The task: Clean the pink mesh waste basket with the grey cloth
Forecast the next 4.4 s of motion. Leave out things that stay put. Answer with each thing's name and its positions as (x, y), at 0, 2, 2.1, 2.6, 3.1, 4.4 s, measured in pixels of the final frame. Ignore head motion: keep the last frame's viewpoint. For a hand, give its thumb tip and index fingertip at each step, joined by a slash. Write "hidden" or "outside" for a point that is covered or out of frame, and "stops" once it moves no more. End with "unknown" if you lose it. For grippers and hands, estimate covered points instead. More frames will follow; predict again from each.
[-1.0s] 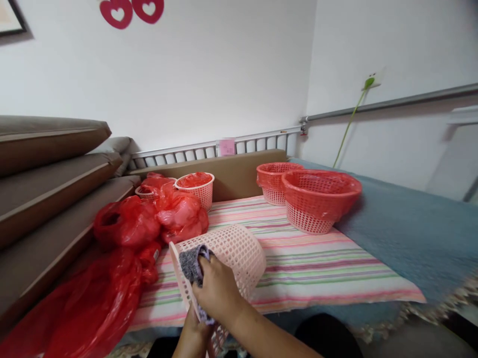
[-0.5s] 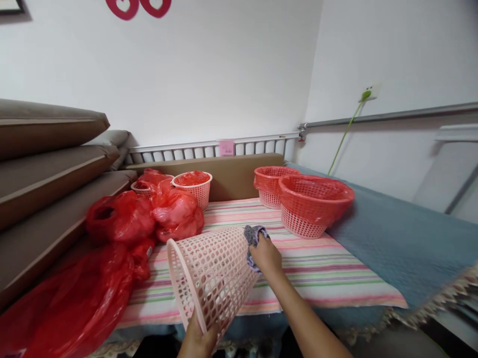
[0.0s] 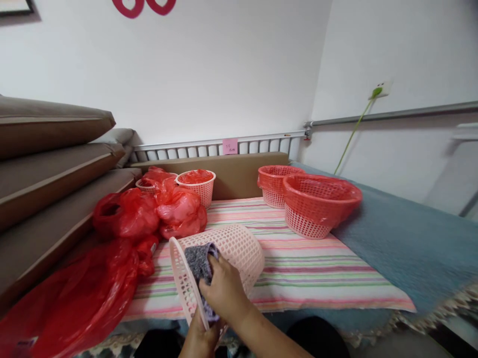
grey cloth: (202, 268) (199, 266) (210, 259) (251, 239) (196, 267) (231, 242)
right hand: (203, 276)/(200, 258) (203, 277)/(198, 260) (217, 263)/(213, 249) (252, 244)/(253, 235) (199, 278)/(193, 259) (234, 250)/(233, 239)

